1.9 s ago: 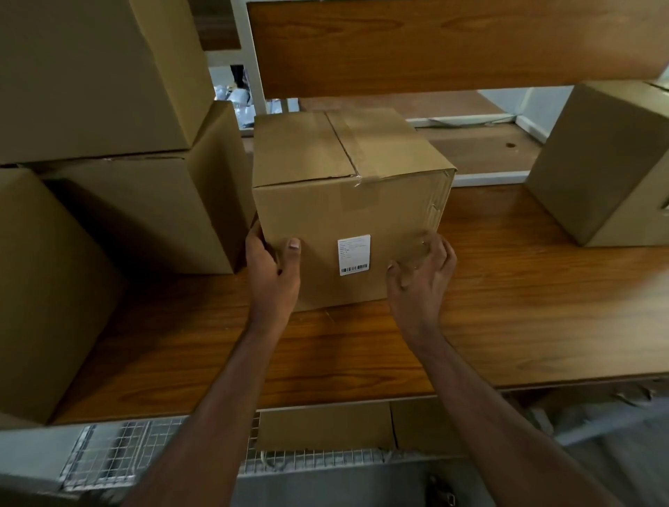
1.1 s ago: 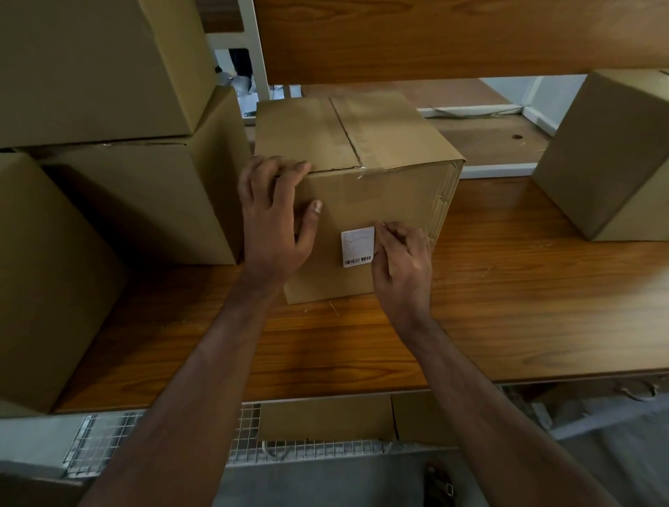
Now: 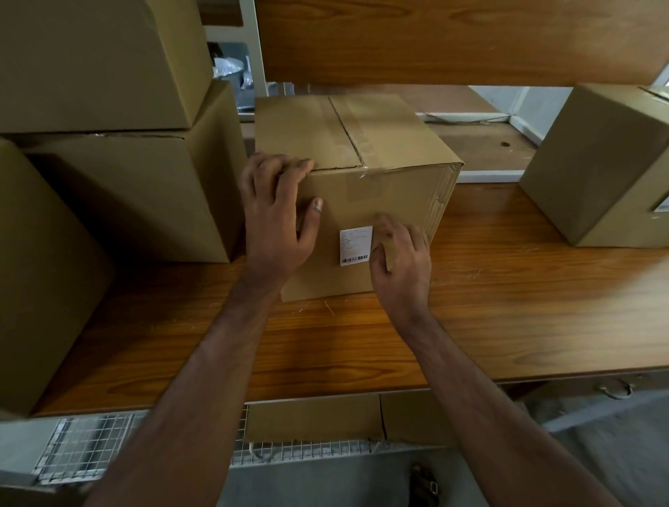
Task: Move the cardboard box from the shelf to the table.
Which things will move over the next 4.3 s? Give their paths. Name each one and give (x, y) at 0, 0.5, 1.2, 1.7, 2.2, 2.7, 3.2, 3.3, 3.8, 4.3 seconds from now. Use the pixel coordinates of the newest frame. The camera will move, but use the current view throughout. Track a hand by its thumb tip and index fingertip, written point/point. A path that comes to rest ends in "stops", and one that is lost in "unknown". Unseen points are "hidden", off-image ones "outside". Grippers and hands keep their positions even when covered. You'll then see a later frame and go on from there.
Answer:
white barcode label: (355, 246) (355, 245) (355, 244) (356, 244) (354, 249) (352, 256) (355, 262) (359, 263) (360, 248) (350, 225)
left hand: (316, 195)/(300, 160) (317, 197)/(300, 160) (315, 199)/(301, 160) (315, 199)/(301, 161) (314, 199)/(300, 161) (302, 197)/(289, 157) (298, 216)/(296, 169) (303, 244)/(310, 205) (341, 248)/(343, 248) (327, 227)/(330, 230)
right hand: (381, 243)/(384, 220) (381, 246)/(382, 225) (377, 243)/(374, 225) (376, 246)/(379, 223) (372, 243)/(374, 237) (368, 261)/(370, 257) (376, 277)/(373, 273) (382, 275)/(381, 272) (379, 242)/(385, 219) (375, 241)/(378, 229)

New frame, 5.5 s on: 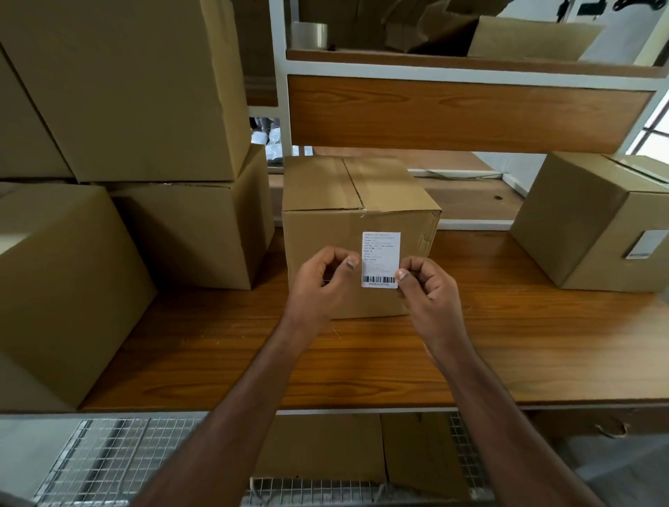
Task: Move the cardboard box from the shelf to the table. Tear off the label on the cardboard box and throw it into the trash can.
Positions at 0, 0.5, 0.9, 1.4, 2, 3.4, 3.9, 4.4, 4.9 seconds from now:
taped brown cardboard box: (355, 225) (355, 225) (355, 225) (359, 237) (319, 294) (153, 327) (146, 326) outside outside
white barcode label: (380, 259) (405, 274) (415, 282) (434, 228) (411, 298) (150, 365) (86, 393) outside outside
left hand: (352, 259)/(357, 261) (364, 278)/(365, 278) (368, 287)/(363, 278) (323, 225)/(271, 213) (243, 286)/(202, 271) (1, 328)/outside (14, 340)/outside outside outside
right hand: (399, 272)/(393, 268) (415, 279)/(427, 251) (407, 288)/(404, 280) (427, 236)/(427, 231) (400, 295)/(401, 284) (220, 341)/(230, 330) (181, 356)/(188, 346) (69, 426)/(64, 420) outside

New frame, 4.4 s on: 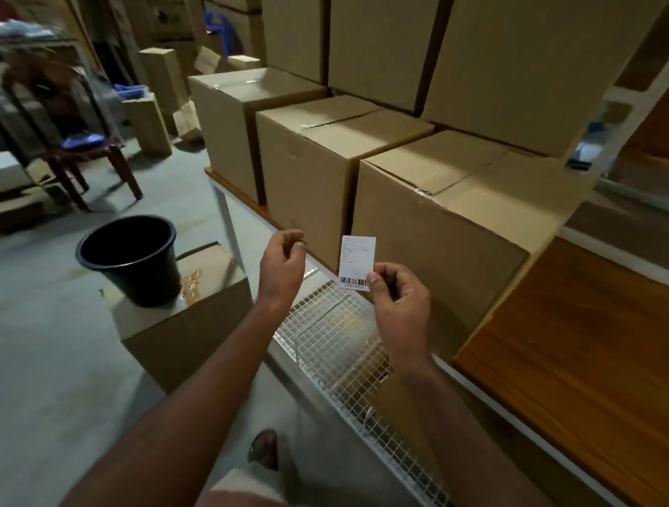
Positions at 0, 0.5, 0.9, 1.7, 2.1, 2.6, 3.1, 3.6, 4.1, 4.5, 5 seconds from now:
white barcode label: (356, 262) (189, 212) (124, 225) (105, 242) hidden hidden hidden hidden hidden hidden hidden
left hand: (299, 242)/(301, 230) (174, 237)/(176, 231) (119, 245)/(121, 242) (132, 228)/(134, 223) (197, 171)/(201, 163) (399, 223)/(414, 211) outside outside outside outside outside
right hand: (371, 276)/(371, 270) (216, 224)/(213, 223) (145, 230)/(142, 229) (152, 222)/(151, 221) (218, 178)/(221, 168) (465, 256)/(473, 238) outside outside unknown

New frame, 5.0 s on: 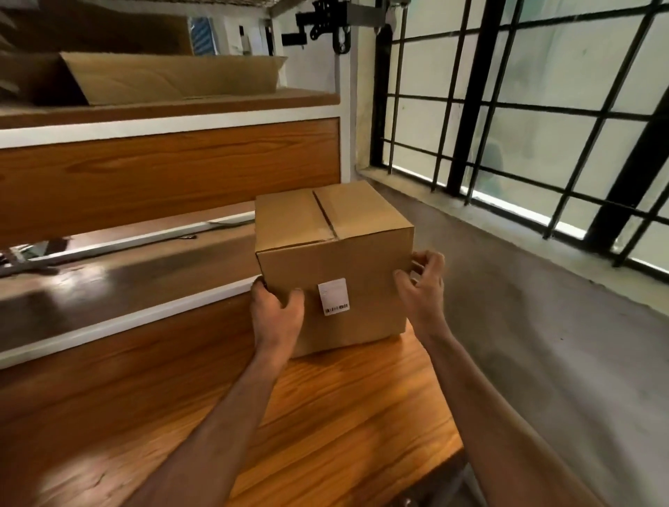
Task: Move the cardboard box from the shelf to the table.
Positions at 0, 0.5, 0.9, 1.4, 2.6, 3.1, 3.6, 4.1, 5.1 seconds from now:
smaller taped cardboard box: (334, 267) (235, 311) outside outside outside outside outside outside outside
white barcode label: (333, 297) (333, 297) (333, 297) (333, 297) outside (5, 471) (1, 475) (7, 473) (24, 495)
left hand: (301, 287)/(279, 275) (150, 321)/(117, 300) outside outside outside outside outside outside outside
right hand: (399, 273)/(414, 257) (287, 297)/(311, 271) (42, 394)/(83, 345) outside outside outside outside outside outside

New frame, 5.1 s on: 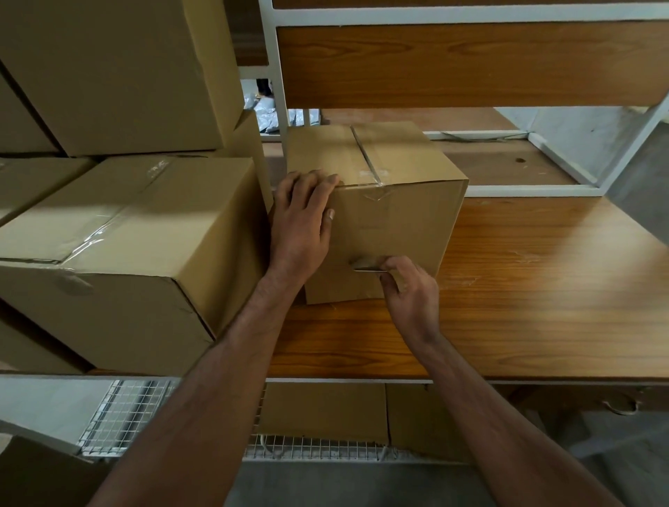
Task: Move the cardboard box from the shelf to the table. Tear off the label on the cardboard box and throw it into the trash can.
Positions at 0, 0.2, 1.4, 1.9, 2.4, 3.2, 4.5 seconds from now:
smaller taped cardboard box: (371, 211) (373, 211) (385, 199) (389, 207) (367, 199) (379, 196) hidden
white barcode label: (369, 268) (384, 265) (388, 231) (415, 200) (388, 198) (275, 221) outside
left hand: (327, 213)/(330, 178) (324, 222)/(329, 182) (368, 240)/(366, 241) (334, 224)/(314, 204) (341, 212)/(313, 189) (229, 230)/(244, 229) outside
right hand: (384, 272)/(383, 267) (395, 271)/(398, 262) (399, 241)/(399, 229) (421, 211)/(422, 204) (394, 208)/(396, 201) (295, 229)/(291, 220) outside

